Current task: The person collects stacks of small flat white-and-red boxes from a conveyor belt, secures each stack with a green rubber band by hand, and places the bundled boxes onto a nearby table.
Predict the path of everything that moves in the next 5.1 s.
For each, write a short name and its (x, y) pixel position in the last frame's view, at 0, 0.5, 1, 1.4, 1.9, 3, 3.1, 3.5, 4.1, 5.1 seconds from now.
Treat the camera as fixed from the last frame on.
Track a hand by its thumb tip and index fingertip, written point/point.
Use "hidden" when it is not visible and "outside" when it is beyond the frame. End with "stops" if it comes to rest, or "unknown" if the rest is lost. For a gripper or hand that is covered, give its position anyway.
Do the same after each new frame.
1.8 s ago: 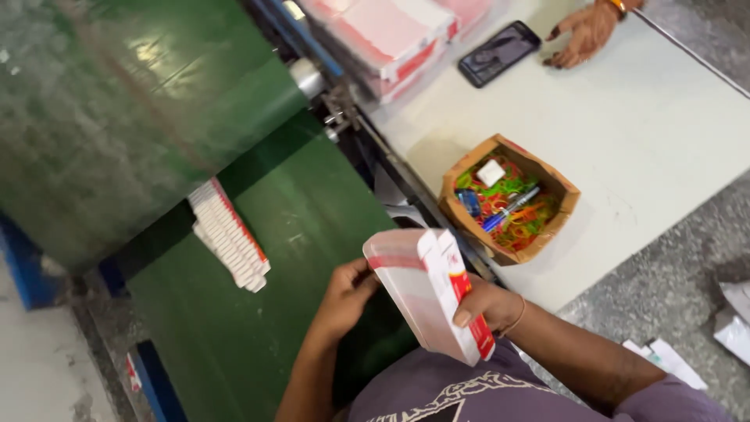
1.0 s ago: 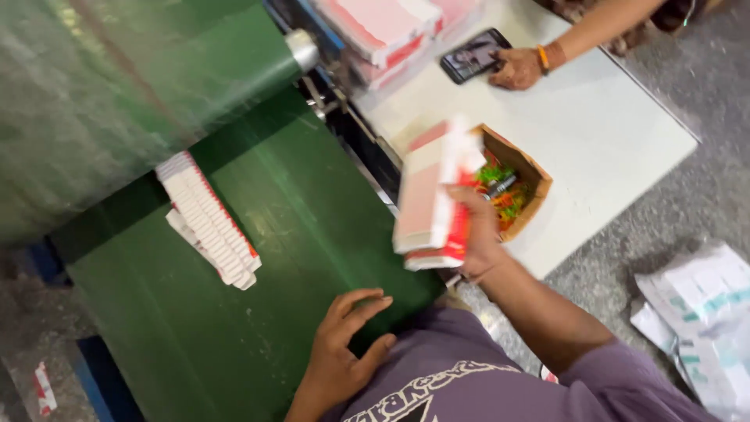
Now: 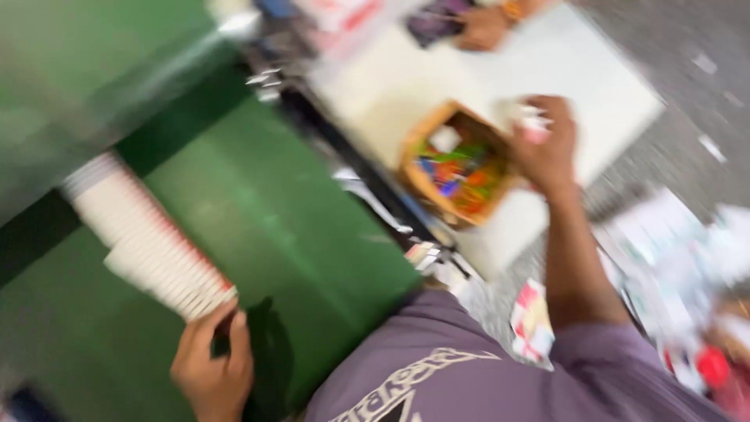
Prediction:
stack of flat white-and-red boxes: (527, 121) (560, 160) (560, 160) (560, 160) hidden hidden hidden hidden hidden hidden
bunch of green rubber bands: hidden hidden hidden hidden (465, 165) (476, 161) (476, 159) (496, 172) hidden (474, 151)
black marker with blue cap: (457, 183) (471, 188) (469, 137) (456, 136) stops
left hand: (242, 314)/(234, 302) (329, 302)/(326, 287) (341, 301)/(338, 284) (344, 299)/(341, 289) (368, 282)/(367, 267) (466, 168)/(460, 161) (465, 163)/(459, 158) (475, 169)/(477, 163) (423, 137)/(428, 132) (463, 171)/(453, 152)
right hand: (520, 125)/(531, 109) (469, 197)/(473, 184) (470, 155)/(482, 144) (451, 166)/(441, 154) (468, 175)/(470, 154) (488, 175)/(492, 162) (497, 171)/(494, 162) (506, 183)/(494, 175) (437, 167)/(437, 151) (464, 163)/(478, 143)

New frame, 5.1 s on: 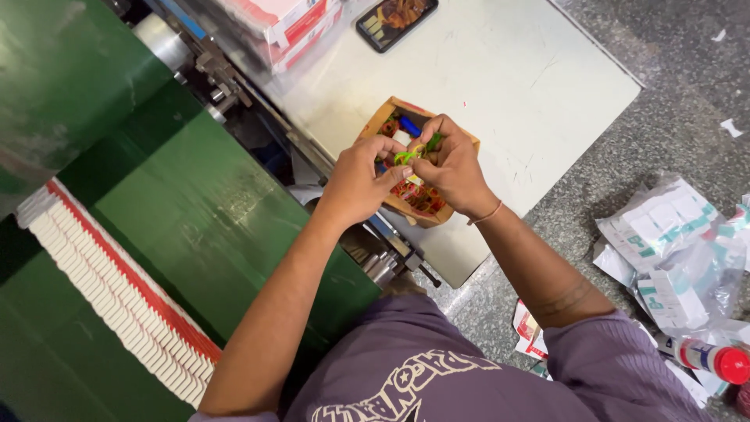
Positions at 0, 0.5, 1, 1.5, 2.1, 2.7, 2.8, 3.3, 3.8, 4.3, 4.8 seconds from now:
stack of flat white-and-red boxes: (120, 295) (120, 295) (120, 295) (120, 295) (120, 295) (120, 295) (120, 295) (120, 295) (220, 370) (212, 371) (215, 381)
bunch of green rubber bands: (420, 150) (416, 158) (417, 146) (421, 142) (404, 163) (378, 207) (362, 234) (264, 307) (86, 284) (135, 308) (136, 339)
left hand: (408, 171)/(398, 153) (394, 151)/(393, 149) (403, 159)/(397, 151) (372, 160)/(368, 163) (373, 187)/(372, 189) (355, 235)/(356, 240) (342, 240)/(345, 245) outside outside/(177, 410) (208, 400)/(141, 380) (225, 403)/(147, 383)
right hand: (411, 162)/(423, 141) (425, 166)/(418, 149) (397, 164)/(399, 128) (392, 161)/(404, 123) (374, 191)/(381, 149) (365, 239)/(357, 205) (371, 257)/(352, 238) (276, 321)/(241, 298) (93, 357)/(35, 310) (128, 363)/(87, 328) (141, 385)/(100, 359)

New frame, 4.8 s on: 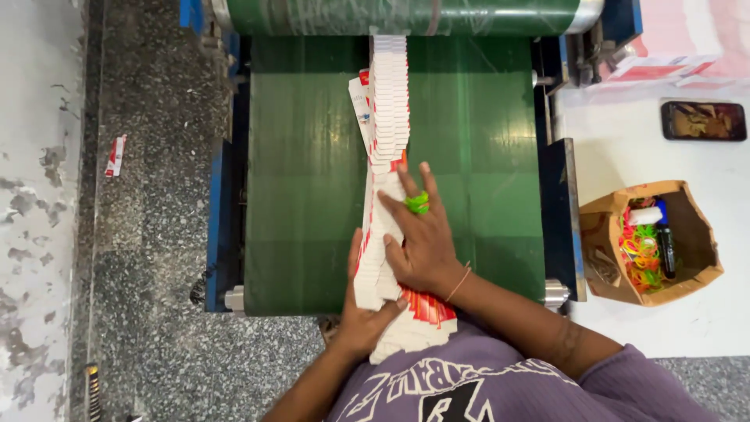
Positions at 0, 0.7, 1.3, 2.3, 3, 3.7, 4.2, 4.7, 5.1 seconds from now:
stack of flat white-and-red boxes: (387, 272) (420, 268) (474, 147) (496, 82) hidden hidden hidden hidden hidden
stack of flat white-and-red boxes: (386, 101) (386, 101) (386, 101) (386, 101) (386, 101) (386, 101) (386, 101) (411, 166) (411, 153)
bunch of green rubber bands: (417, 203) (463, 265) hidden (545, 76) hidden hidden hidden (443, 218) (450, 177)
left hand: (405, 298)/(362, 231) (443, 382)/(433, 300) (475, 218)/(492, 170) (486, 76)/(474, 37) (387, 207)/(374, 181) (404, 233)/(342, 186) (396, 236)/(346, 198) (390, 213)/(361, 193) (396, 234)/(361, 207)
right hand: (388, 235)/(384, 193) (451, 313)/(435, 269) (489, 180)/(490, 158) (467, 135)/(524, 55) unknown

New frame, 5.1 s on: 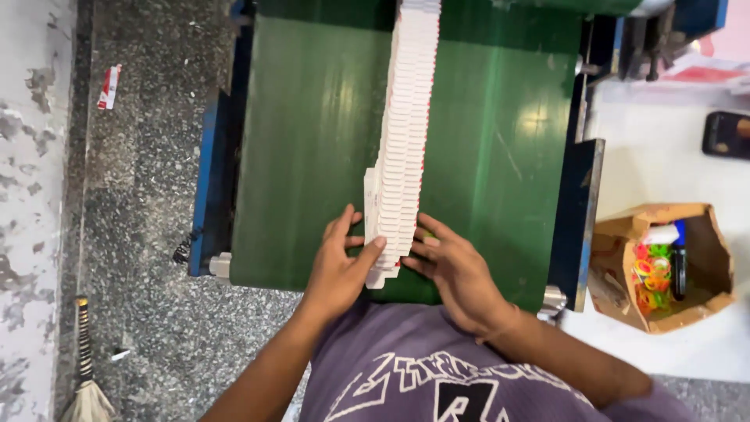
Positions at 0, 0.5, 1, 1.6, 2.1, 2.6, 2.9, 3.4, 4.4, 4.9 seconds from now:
stack of flat white-and-red boxes: (402, 164) (411, 117) (400, 114) (400, 119) (398, 125) (481, 118) (494, 93) (494, 134) (450, 164) (445, 201)
bunch of green rubber bands: (446, 182) (461, 134) (458, 118) (454, 96) (457, 41) (549, 127) (538, 118) (563, 138) (494, 119) (471, 150)
left hand: (381, 237)/(348, 202) (401, 104)/(397, 89) (395, 102)/(377, 66) (397, 111)/(374, 71) (395, 124)/(377, 84) (437, 191)/(453, 120) (490, 126)/(480, 51) (477, 145)/(501, 70) (432, 217)/(453, 179) (422, 229)/(436, 152)
right hand: (431, 240)/(414, 214) (413, 128)/(439, 100) (457, 95)/(445, 77) (447, 101)/(456, 63) (407, 86)/(413, 41) (465, 172)/(517, 103) (461, 159)/(525, 95) (500, 169)/(545, 111) (458, 174)/(476, 129) (430, 197)/(440, 147)

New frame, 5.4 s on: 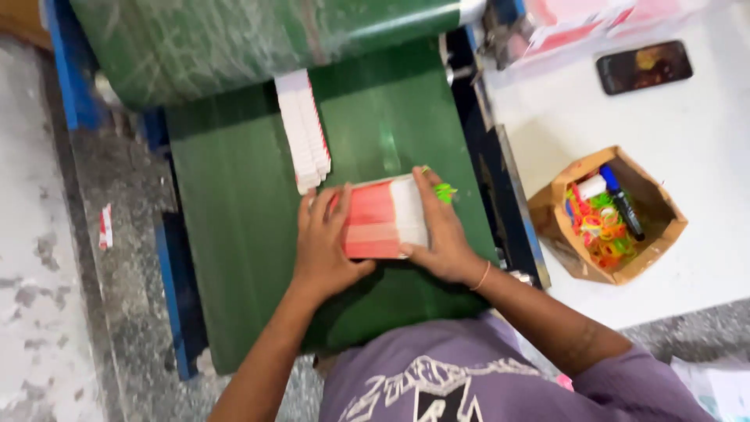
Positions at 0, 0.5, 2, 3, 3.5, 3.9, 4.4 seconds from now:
stack of flat white-and-red boxes: (381, 218) (368, 235) (481, 236) (510, 173) (694, 213) outside outside
bunch of green rubber bands: (444, 192) (367, 192) hidden (553, 159) outside (634, 187) (423, 293)
single green rubber band: hidden hidden (383, 189) (383, 189) (392, 232) (424, 239) (418, 290)
left hand: (377, 266)/(351, 195) (366, 264)/(345, 207) (409, 226)/(408, 224) (459, 242)/(462, 202) (395, 241)/(388, 238) (415, 244)/(411, 246) (417, 257)/(415, 254)
right hand: (401, 253)/(420, 179) (382, 258)/(362, 206) (498, 251)/(448, 225) (495, 216)/(548, 152) (671, 208)/(746, 222) (628, 205)/(630, 189) (458, 290)/(437, 291)

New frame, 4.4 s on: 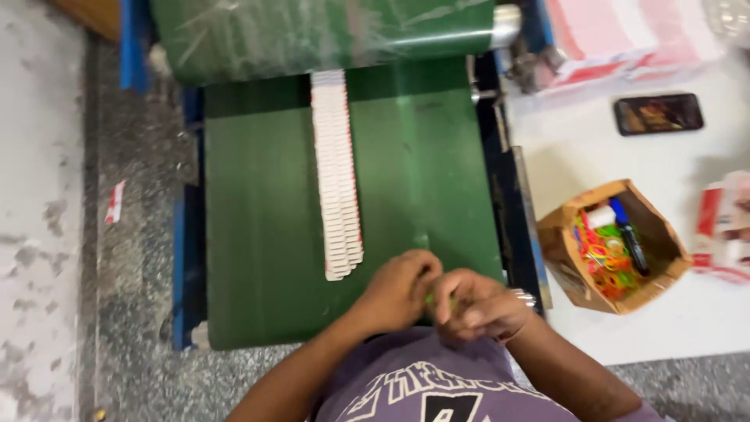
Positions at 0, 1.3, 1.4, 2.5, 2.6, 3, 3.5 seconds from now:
stack of flat white-and-red boxes: (336, 176) (357, 145) (354, 150) (347, 146) (347, 146) (345, 151) (345, 157)
bunch of green rubber bands: (436, 301) (409, 133) (406, 139) (397, 146) (399, 147) (388, 98) (368, 82)
left hand: (432, 267)/(430, 264) (355, 132)/(340, 111) (354, 133)/(340, 113) (348, 147)/(327, 121) (349, 148)/(326, 121) (350, 151)/(325, 115) (349, 159)/(328, 121)
right hand: (472, 305)/(450, 303) (366, 141)/(389, 111) (365, 142)/(386, 113) (355, 156)/(367, 125) (356, 157)/(369, 125) (351, 126)/(359, 81) (341, 132)/(343, 94)

